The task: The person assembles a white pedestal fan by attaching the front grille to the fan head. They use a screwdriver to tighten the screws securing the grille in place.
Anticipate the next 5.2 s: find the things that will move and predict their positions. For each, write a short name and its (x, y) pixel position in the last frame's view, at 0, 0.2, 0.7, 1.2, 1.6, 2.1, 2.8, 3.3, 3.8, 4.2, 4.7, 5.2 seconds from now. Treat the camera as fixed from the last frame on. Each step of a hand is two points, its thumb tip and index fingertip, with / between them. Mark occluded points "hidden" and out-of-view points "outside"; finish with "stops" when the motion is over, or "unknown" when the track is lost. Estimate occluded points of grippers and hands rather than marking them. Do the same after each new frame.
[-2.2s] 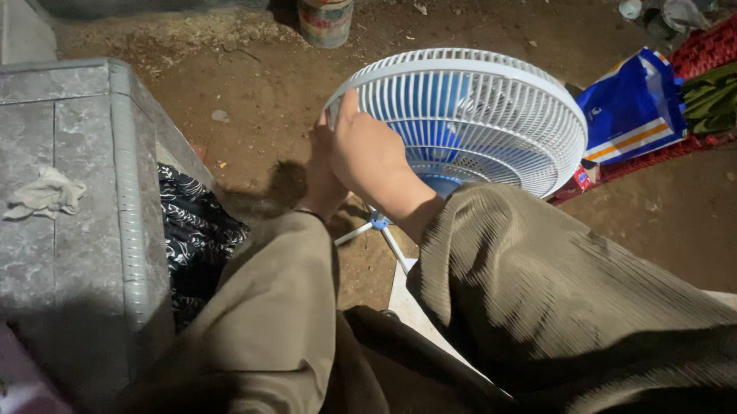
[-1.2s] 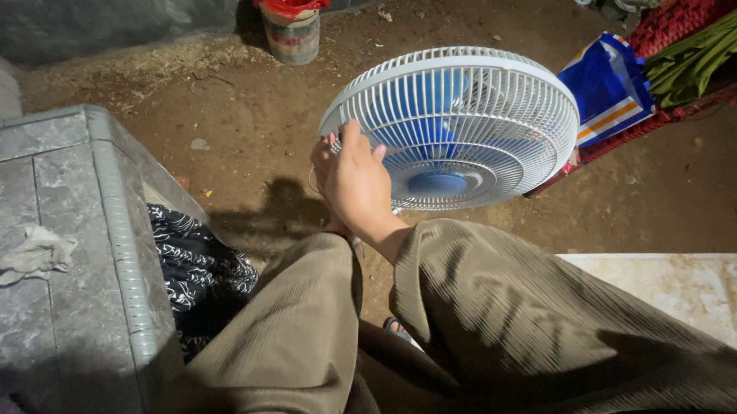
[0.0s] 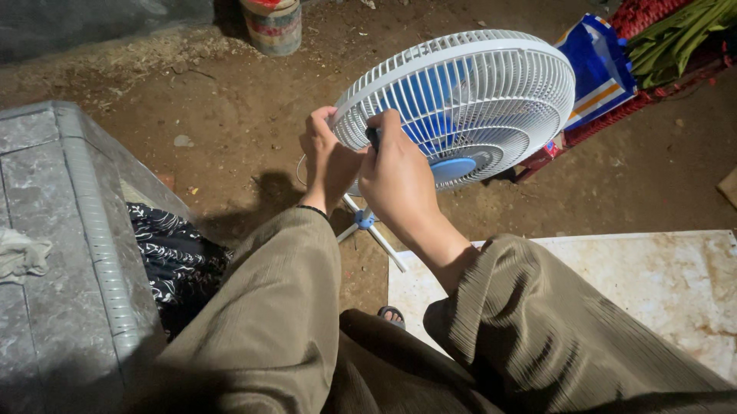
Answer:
black-handled screwdriver: (372, 136) (371, 138) (365, 138) (380, 155) (369, 156) (371, 145) (338, 112) (400, 165) (564, 53) (538, 58) (545, 68) (554, 52)
left hand: (372, 144)/(331, 110) (369, 141)/(329, 109) (365, 141)/(333, 114) (371, 157)/(330, 114) (353, 152)/(332, 116) (369, 144)/(343, 101) (373, 167)/(332, 132) (372, 171)/(326, 115) (397, 157)/(354, 70) (384, 164)/(359, 72) (362, 165)/(347, 69) (396, 157)/(369, 57)
right hand: (372, 148)/(378, 124) (369, 152)/(379, 129) (361, 152)/(377, 136) (366, 154)/(373, 159) (365, 157)/(375, 167) (368, 152)/(374, 158) (324, 116)/(327, 111) (386, 171)/(385, 185) (511, 129)/(546, 39) (503, 130)/(521, 44) (505, 129)/(527, 62) (512, 133)/(532, 39)

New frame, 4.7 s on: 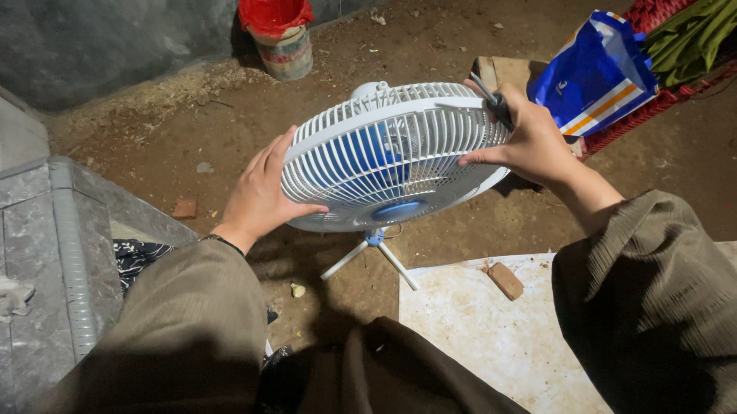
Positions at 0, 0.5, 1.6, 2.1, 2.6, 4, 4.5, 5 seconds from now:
white pedestal fan with blue blades: (396, 156) (402, 159) (393, 166) (389, 166) (390, 164) (383, 160) (372, 146) (370, 147)
black-handled screwdriver: (493, 100) (493, 87) (467, 89) (457, 109) (435, 179) (523, 122) (509, 114) (510, 134)
left hand: (324, 214)/(291, 128) (354, 205)/(310, 114) (410, 156)/(381, 93) (389, 129)/(375, 95) (392, 191)/(362, 109) (314, 210)/(261, 135) (297, 205)/(248, 135) (279, 219)/(240, 148)
right hand: (462, 164)/(474, 95) (464, 171)/(470, 76) (444, 157)/(458, 94) (429, 168)/(450, 100) (442, 187)/(436, 210) (477, 182)/(510, 116) (470, 159)/(499, 113) (479, 179)/(479, 156)

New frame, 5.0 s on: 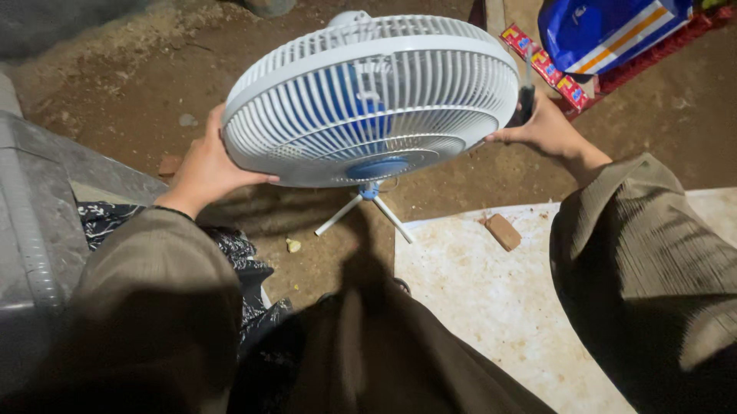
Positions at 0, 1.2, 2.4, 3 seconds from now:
white pedestal fan with blue blades: (371, 101) (376, 99) (386, 96) (386, 100)
black-handled screwdriver: (527, 89) (539, 66) (548, 53) (545, 58)
left hand: (273, 178)/(230, 100) (280, 141)/(243, 95) (405, 21)/outside (243, 97)/(254, 68)
right hand: (490, 140)/(491, 114) (505, 77)/(513, 76) (526, 46)/(531, 45) (517, 56)/(527, 62)

